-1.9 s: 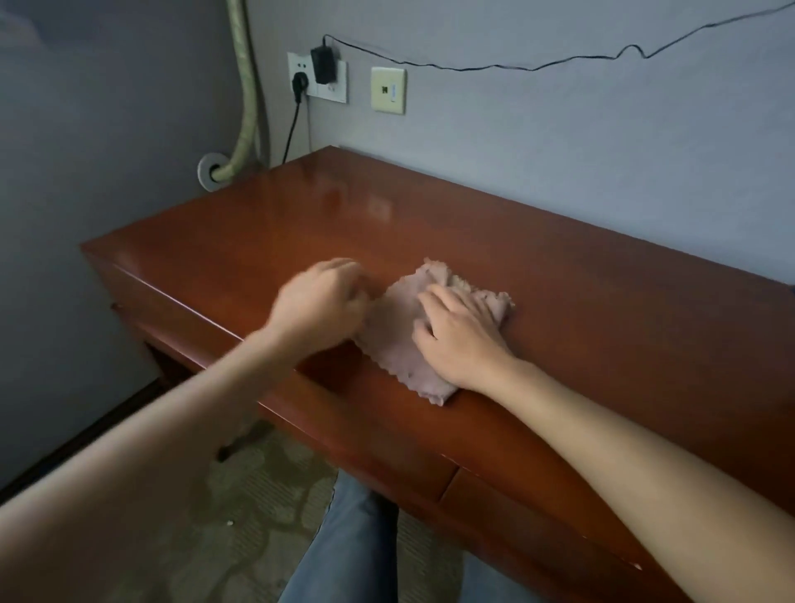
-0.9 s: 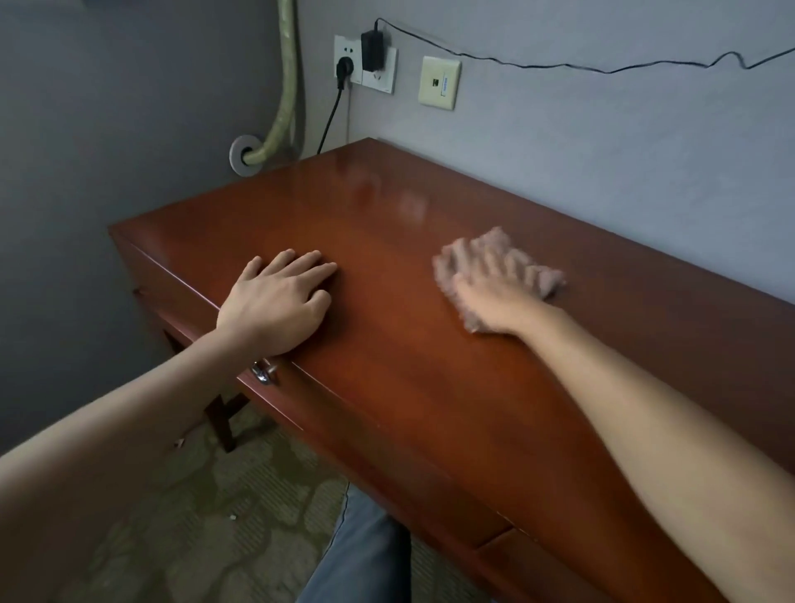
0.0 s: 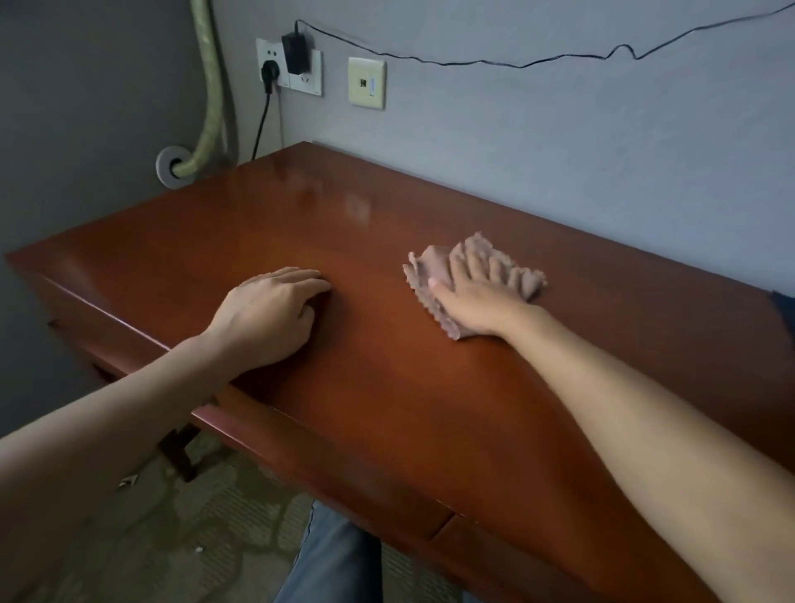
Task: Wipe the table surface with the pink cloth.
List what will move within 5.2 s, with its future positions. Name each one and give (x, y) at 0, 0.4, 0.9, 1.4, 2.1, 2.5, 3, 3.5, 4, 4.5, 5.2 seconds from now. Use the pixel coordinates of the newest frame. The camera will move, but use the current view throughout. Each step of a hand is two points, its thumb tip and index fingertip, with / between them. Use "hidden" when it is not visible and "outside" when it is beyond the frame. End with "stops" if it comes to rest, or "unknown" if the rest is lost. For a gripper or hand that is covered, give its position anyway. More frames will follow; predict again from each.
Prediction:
pink cloth: (470, 283) (500, 315) (513, 311) (504, 264) (439, 252) (471, 218) (419, 211) (359, 212) (360, 204) (369, 226) (360, 213)
left hand: (305, 301)/(331, 276) (408, 280)/(411, 258) (411, 287)/(409, 258) (409, 284)/(404, 257) (416, 252)/(404, 226) (415, 253)/(401, 229) (413, 257)/(401, 229) (407, 257)/(393, 246) (408, 250)/(394, 211) (394, 216)/(390, 208) (394, 219)/(394, 197)
right hand: (428, 277)/(450, 249) (462, 314)/(475, 274) (473, 302)/(495, 272) (464, 254)/(495, 234) (410, 254)/(402, 221) (442, 211)/(454, 190) (392, 209)/(398, 187) (345, 224)/(340, 199) (353, 209)/(361, 206) (416, 190)/(423, 191) (417, 192)/(427, 206)

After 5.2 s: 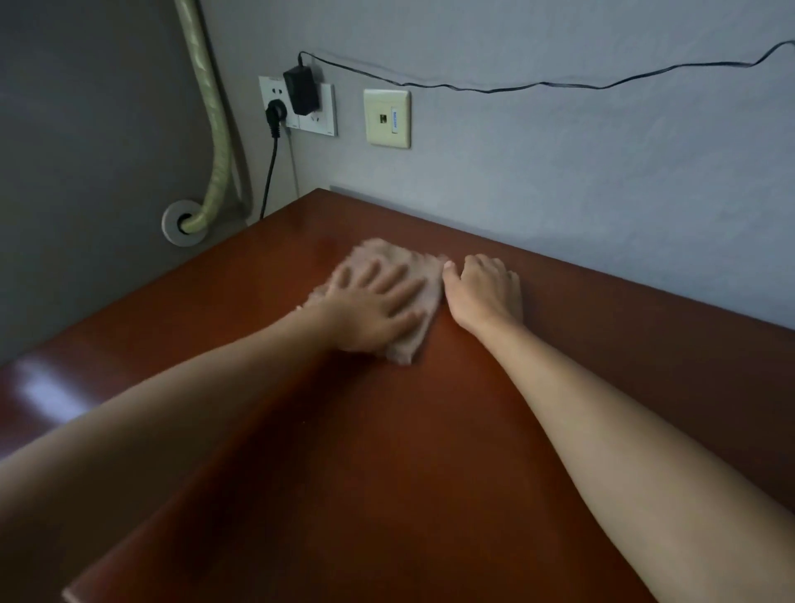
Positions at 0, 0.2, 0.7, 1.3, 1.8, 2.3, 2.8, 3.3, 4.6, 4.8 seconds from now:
pink cloth: (379, 298) (303, 324) (97, 403) outside outside (236, 577) (157, 480) (195, 347) (238, 350) (223, 297)
left hand: (423, 308)/(423, 271) (339, 344)/(347, 301) (147, 413)/(164, 367) outside/(371, 520) outside/(368, 508) outside/(323, 480) (164, 427)/(188, 383) outside/(10, 360) (83, 383)/(82, 334) (86, 385)/(94, 331)
right hand: (453, 261)/(467, 272) (458, 264)/(470, 272) (456, 285)/(470, 283) (430, 325)/(442, 301) (420, 376)/(419, 331) (430, 371)/(419, 335) (241, 461)/(199, 407) (99, 350)/(162, 297) (164, 368)/(191, 305) (153, 307)/(178, 269)

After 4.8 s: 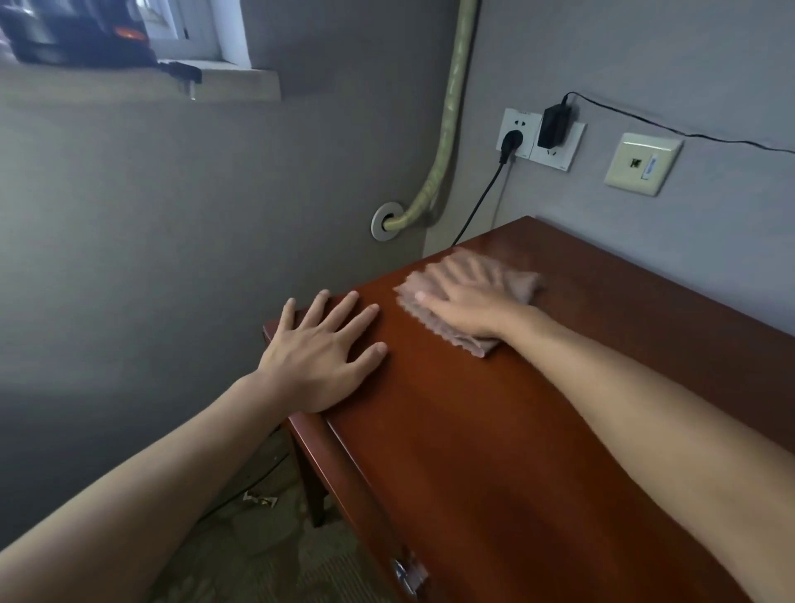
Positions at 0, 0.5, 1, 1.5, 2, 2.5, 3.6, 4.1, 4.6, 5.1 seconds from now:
pink cloth: (466, 298) (452, 300) (563, 303) (599, 324) (586, 353) (638, 392) (558, 262) (515, 239) (554, 297) (435, 281)
left hand: (386, 344)/(377, 300) (391, 351)/(387, 304) (456, 360)/(451, 313) (495, 361)/(485, 313) (514, 349)/(497, 306) (513, 351)/(506, 313) (565, 334)/(553, 293) (555, 325)/(544, 293) (482, 296)/(476, 278) (431, 268)/(445, 271)
right hand: (418, 292)/(428, 264) (410, 294)/(412, 272) (528, 281)/(538, 272) (554, 305)/(568, 283) (554, 348)/(547, 304) (596, 374)/(620, 323) (535, 253)/(545, 230) (483, 227)/(500, 214) (524, 298)/(524, 257) (392, 292)/(392, 265)

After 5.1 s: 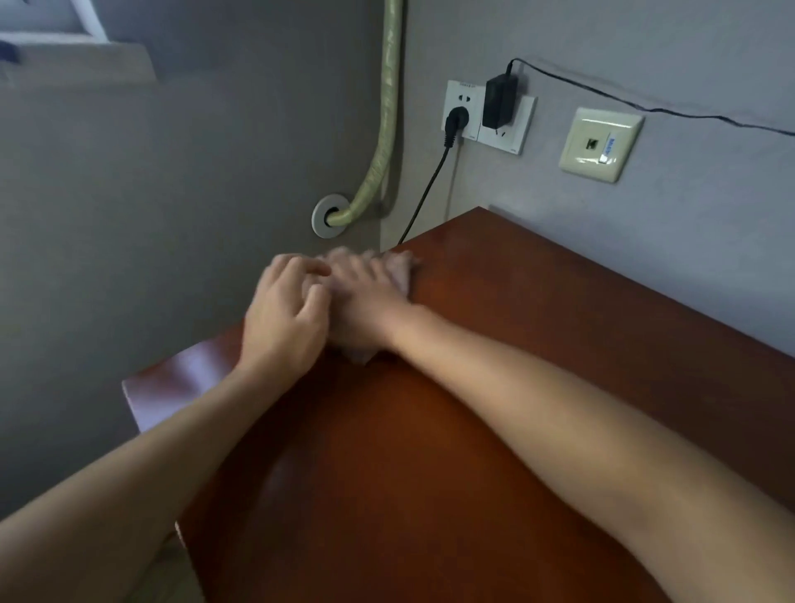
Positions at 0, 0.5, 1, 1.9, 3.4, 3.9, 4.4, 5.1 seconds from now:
pink cloth: (360, 298) (418, 390) (332, 454) outside hidden hidden outside outside
left hand: (331, 295)/(357, 294) (278, 404)/(289, 338) (282, 395)/(282, 342) (312, 459)/(363, 407) (324, 478)/(375, 416) (319, 478)/(371, 416) (317, 478)/(368, 418) (271, 486)/(326, 471)
right hand: (301, 318)/(310, 280) (356, 392)/(400, 325) (247, 451)/(301, 367) outside/(533, 602) unknown

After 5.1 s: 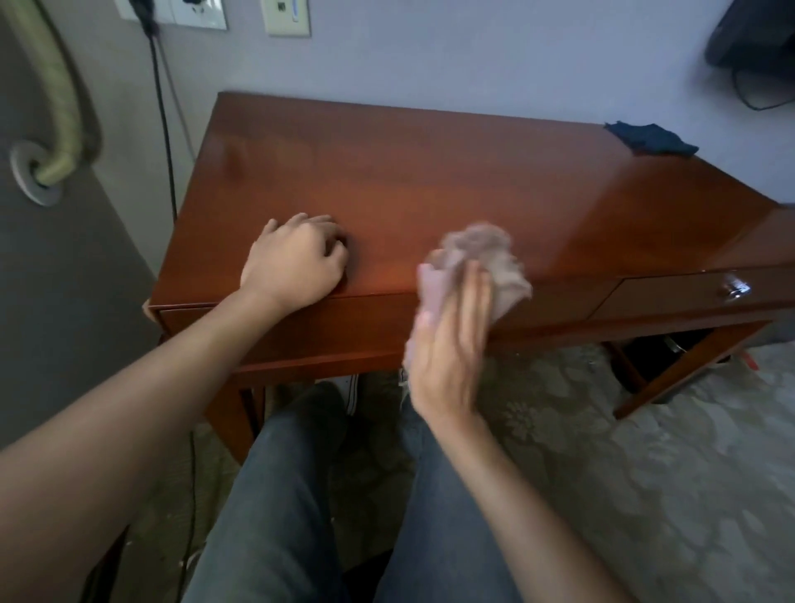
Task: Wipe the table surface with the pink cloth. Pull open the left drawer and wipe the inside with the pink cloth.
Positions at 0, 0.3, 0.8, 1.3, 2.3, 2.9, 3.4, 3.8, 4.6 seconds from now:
pink cloth: (466, 288) (279, 305) (316, 355) (184, 384) (443, 238) (462, 282) (438, 415) (391, 439) (302, 467)
wooden drawer with ring pull: (400, 323) (400, 323) (400, 323) (400, 323) (425, 322) (432, 380) (450, 468) stops
left hand: (341, 242)/(348, 231) (247, 257)/(262, 232) (249, 251)/(263, 224) (246, 253)/(260, 225) (437, 301)/(444, 337) (425, 384)/(401, 383) (409, 476)/(415, 491) (298, 323)/(306, 271) (275, 396)/(242, 321)
right hand: (430, 308)/(457, 268) (292, 338)/(256, 303) (350, 363)/(304, 351) (232, 404)/(175, 395) (435, 247)/(429, 220) (454, 281)/(444, 251) (425, 434)/(397, 387) (360, 468)/(348, 393) (270, 504)/(261, 443)

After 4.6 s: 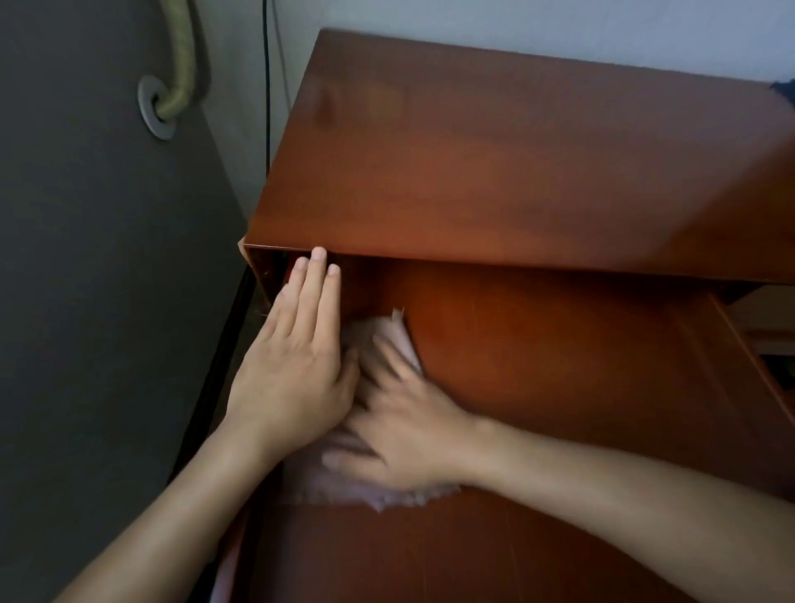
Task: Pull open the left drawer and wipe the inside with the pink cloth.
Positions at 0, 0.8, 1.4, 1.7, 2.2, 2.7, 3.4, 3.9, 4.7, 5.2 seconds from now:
pink cloth: (363, 416) (417, 319) (399, 335) (377, 407) (342, 421) (373, 388) (311, 535) (381, 314) (276, 340) outside
left hand: (347, 347)/(325, 269) (343, 280)/(324, 221) (352, 285)/(322, 222) (354, 283)/(323, 220) (357, 292)/(319, 224) (356, 287)/(322, 222) (350, 280)/(324, 224) (287, 247)/(326, 239) (280, 233)/(294, 200) (285, 235)/(294, 202)
right hand: (331, 444)/(328, 387) (377, 319)/(388, 278) (347, 343)/(362, 278) (341, 431)/(339, 367) (292, 445)/(310, 379) (323, 406)/(343, 341) outside/(279, 479) (371, 269)/(363, 303) (265, 293)/(301, 253) outside/(264, 562)

